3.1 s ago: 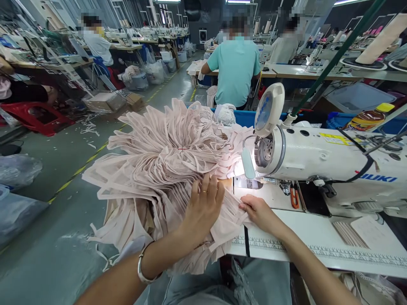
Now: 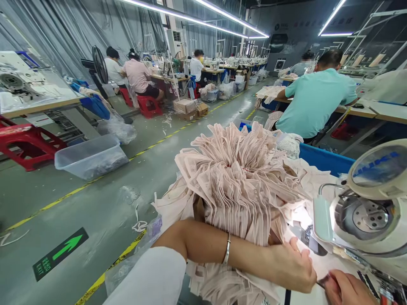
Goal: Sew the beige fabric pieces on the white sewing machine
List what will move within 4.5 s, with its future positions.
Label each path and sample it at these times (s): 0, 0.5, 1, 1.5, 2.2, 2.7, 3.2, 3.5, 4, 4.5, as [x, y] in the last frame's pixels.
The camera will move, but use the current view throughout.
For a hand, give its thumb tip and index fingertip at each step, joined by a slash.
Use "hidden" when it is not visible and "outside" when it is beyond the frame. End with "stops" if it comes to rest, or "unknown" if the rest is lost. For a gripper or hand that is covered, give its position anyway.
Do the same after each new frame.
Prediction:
beige mesh garment piece: [299, 244] [303, 254] [294, 240] [293, 238] [294, 235] [293, 235] [293, 232] [292, 230] [291, 227] [291, 225]
small beige fabric tab: hidden [322, 266] [314, 260] [312, 258] [310, 253] [312, 260] [313, 260] [313, 259] [311, 258] [312, 256]
left hand: [304, 264]/[302, 258] [295, 257]/[296, 251] [297, 255]/[310, 261] [294, 255]/[304, 253] [298, 253]/[295, 259] [303, 260]/[310, 253] [302, 256]/[309, 252] [299, 253]/[304, 252] [300, 251]/[305, 251] [299, 245]/[300, 248]

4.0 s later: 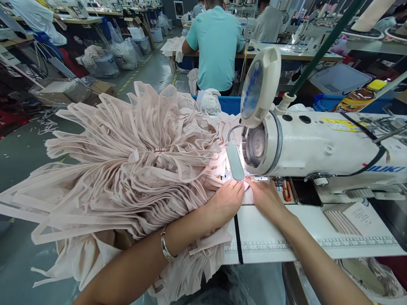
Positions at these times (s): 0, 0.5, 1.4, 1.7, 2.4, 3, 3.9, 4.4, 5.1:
beige mesh garment piece: [229, 177] [228, 176] [231, 188] [233, 187] [234, 188] [230, 184] [228, 171] [227, 167] [225, 163]
left hand: [238, 193]/[242, 189] [235, 190]/[238, 190] [237, 190]/[239, 192] [234, 186]/[235, 188] [234, 191]/[233, 195] [230, 190]/[237, 192] [236, 186]/[240, 175] [230, 181]/[232, 185] [237, 181]/[238, 177]
right hand: [256, 187]/[243, 184] [259, 188]/[244, 182] [260, 187]/[246, 185] [259, 188]/[246, 187] [254, 193]/[242, 195] [256, 191]/[242, 192] [256, 189]/[240, 180] stops

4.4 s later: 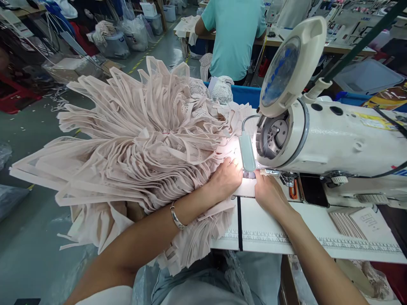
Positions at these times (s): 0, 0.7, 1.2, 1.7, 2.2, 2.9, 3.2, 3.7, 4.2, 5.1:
beige mesh garment piece: hidden hidden hidden hidden hidden [222, 180] [223, 206] [234, 183] [235, 178] [235, 176]
small beige fabric tab: hidden hidden hidden hidden hidden hidden hidden hidden [367, 220] [256, 186]
left hand: [236, 173]/[237, 177] [243, 174]/[244, 170] [242, 174]/[243, 171] [241, 174]/[242, 172] [242, 175]/[241, 173] [224, 199]/[225, 192] [219, 205]/[208, 209] [229, 209]/[240, 205] [234, 190]/[237, 186] [236, 190]/[244, 183]
right hand: [260, 181]/[250, 174] [264, 185]/[248, 173] [264, 185]/[247, 173] [262, 184]/[247, 173] [262, 183]/[248, 172] [229, 186]/[222, 176] [229, 202]/[242, 206] [252, 190]/[254, 184] [367, 216]/[364, 223] [259, 187]/[261, 195]

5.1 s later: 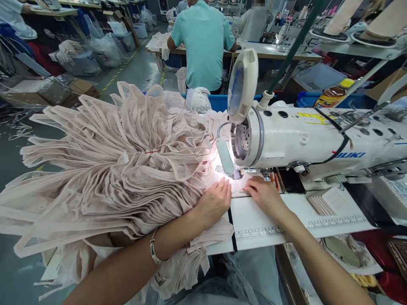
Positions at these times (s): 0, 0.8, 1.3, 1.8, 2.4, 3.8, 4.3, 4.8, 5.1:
small beige fabric tab: [242, 186] [237, 187] [233, 185] [235, 186] [234, 184] [240, 185] [240, 185] [236, 187] [237, 187]
left hand: [224, 193]/[230, 185] [218, 188]/[224, 187] [219, 183]/[226, 183] [226, 193]/[232, 188] [226, 190]/[228, 196] [231, 188]/[234, 181] [229, 187]/[234, 179] [224, 181]/[223, 186] [227, 180]/[227, 182]
right hand: [244, 186]/[247, 193] [248, 189]/[244, 193] [236, 179]/[240, 184] [237, 178]/[239, 183] [243, 187]/[230, 180] [246, 180]/[234, 177] stops

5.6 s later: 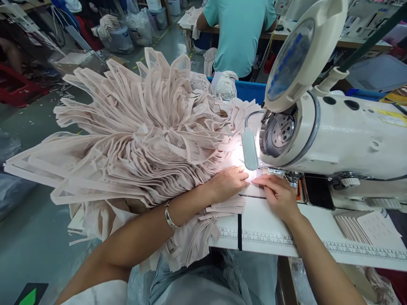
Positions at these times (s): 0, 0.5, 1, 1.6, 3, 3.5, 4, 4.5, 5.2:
beige mesh garment piece: [239, 172] [240, 168] [237, 169] [238, 169] [235, 164] [238, 160] [239, 159] [239, 155] [233, 150]
left hand: [246, 182]/[243, 185] [242, 182]/[239, 186] [239, 178]/[239, 184] [242, 178]/[240, 183] [241, 174]/[247, 174] [241, 179]/[242, 167] [235, 173]/[235, 178] [246, 175]/[243, 171] [243, 172]/[243, 172]
right hand: [268, 183]/[253, 183] [263, 187]/[250, 188] [263, 186]/[248, 185] [262, 184]/[248, 182] [266, 185]/[248, 178] [266, 184]/[250, 173] [264, 178]/[256, 171] [263, 181]/[252, 172] [263, 183]/[250, 173]

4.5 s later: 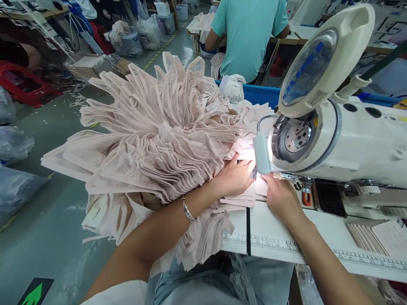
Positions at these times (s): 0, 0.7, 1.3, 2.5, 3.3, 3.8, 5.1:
beige mesh garment piece: hidden hidden hidden [241, 202] [248, 195] [249, 198] [244, 183]
small beige fabric tab: hidden hidden hidden hidden [365, 231] [382, 237] [260, 188]
left hand: [254, 178]/[252, 175] [252, 176]/[251, 175] [251, 177]/[250, 177] [216, 198]/[214, 204] [231, 194]/[236, 201] [241, 200]/[237, 201] [240, 186]/[242, 184]
right hand: [272, 185]/[260, 175] [272, 187]/[257, 176] [271, 186]/[258, 174] [254, 206]/[250, 211] [365, 225]/[373, 228] [379, 230]/[378, 236] [272, 194]/[267, 196]

